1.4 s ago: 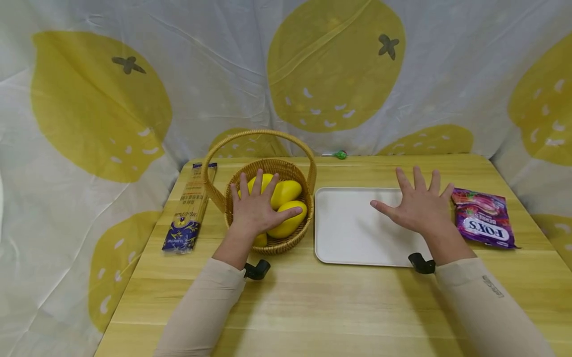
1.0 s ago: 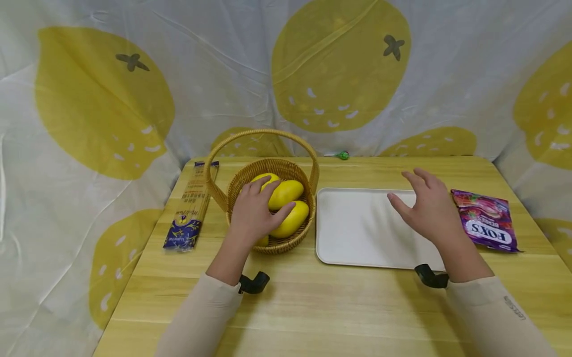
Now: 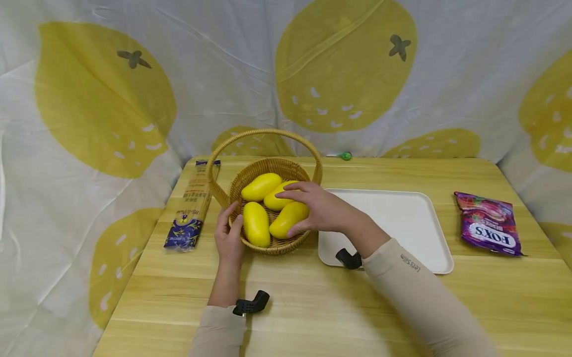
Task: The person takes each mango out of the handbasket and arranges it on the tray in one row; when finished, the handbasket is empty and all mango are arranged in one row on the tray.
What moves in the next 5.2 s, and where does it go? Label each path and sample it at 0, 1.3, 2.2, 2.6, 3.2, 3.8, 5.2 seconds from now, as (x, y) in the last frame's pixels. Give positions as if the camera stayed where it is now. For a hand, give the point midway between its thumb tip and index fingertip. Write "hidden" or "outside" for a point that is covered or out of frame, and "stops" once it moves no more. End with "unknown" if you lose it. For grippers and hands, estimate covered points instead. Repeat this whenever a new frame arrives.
yellow mango: (288, 219) (286, 222) (286, 223) (285, 222) (290, 209) (323, 234) (335, 217)
right hand: (277, 217) (274, 225) (276, 228) (275, 226) (282, 206) (320, 231) (332, 196)

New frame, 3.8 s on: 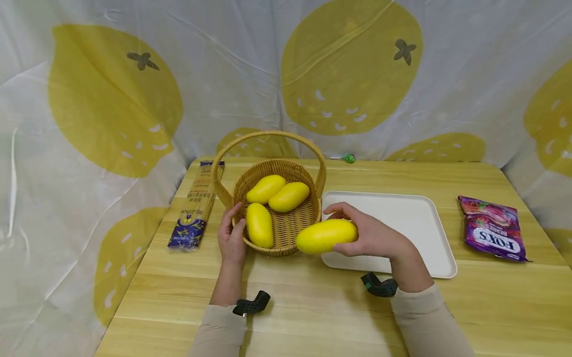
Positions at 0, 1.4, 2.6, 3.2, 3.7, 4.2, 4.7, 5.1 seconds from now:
yellow mango: (326, 236) (339, 218) (334, 222) (332, 218) stops
right hand: (323, 232) (335, 198) (332, 203) (306, 216) (250, 221) (245, 219) unknown

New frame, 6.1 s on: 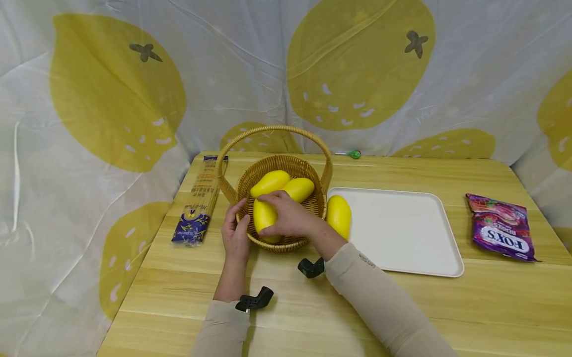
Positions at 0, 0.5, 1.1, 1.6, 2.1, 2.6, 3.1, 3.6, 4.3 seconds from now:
yellow mango: (265, 218) (281, 206) (303, 225) (346, 220) (369, 212) (370, 217) (368, 222) stops
right hand: (252, 215) (267, 202) (287, 216) (332, 207) (360, 193) (362, 200) (360, 205) stops

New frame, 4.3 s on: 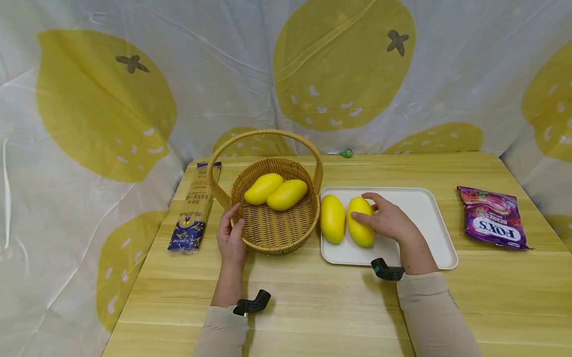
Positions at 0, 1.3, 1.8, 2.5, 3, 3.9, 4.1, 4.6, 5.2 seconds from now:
yellow mango: (287, 194) (287, 194) (287, 194) (278, 201) stops
right hand: (352, 205) (333, 202) (280, 199) (266, 187) (267, 196) (271, 199) (272, 199) (266, 197) (267, 187)

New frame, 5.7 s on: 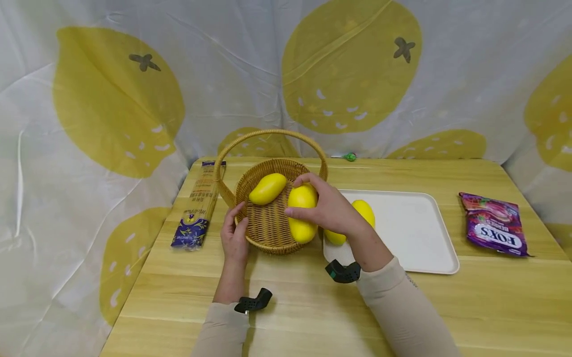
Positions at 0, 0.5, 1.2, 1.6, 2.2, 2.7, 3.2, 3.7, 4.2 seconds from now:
yellow mango: (302, 214) (343, 228) (386, 206) (391, 212) (392, 221) stops
right hand: (284, 200) (328, 213) (380, 187) (389, 195) (390, 206) (389, 210) stops

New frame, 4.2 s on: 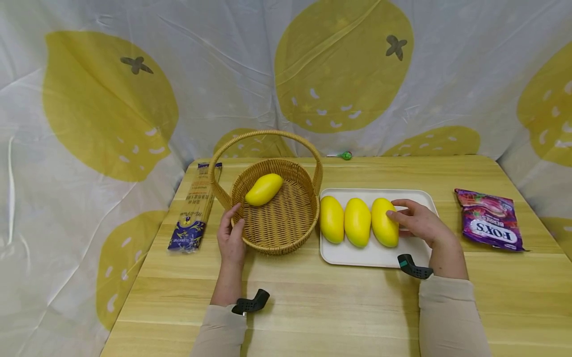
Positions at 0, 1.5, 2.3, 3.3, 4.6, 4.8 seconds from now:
right hand: (384, 208) (261, 175) (254, 167) (255, 174) (251, 178) (247, 177)

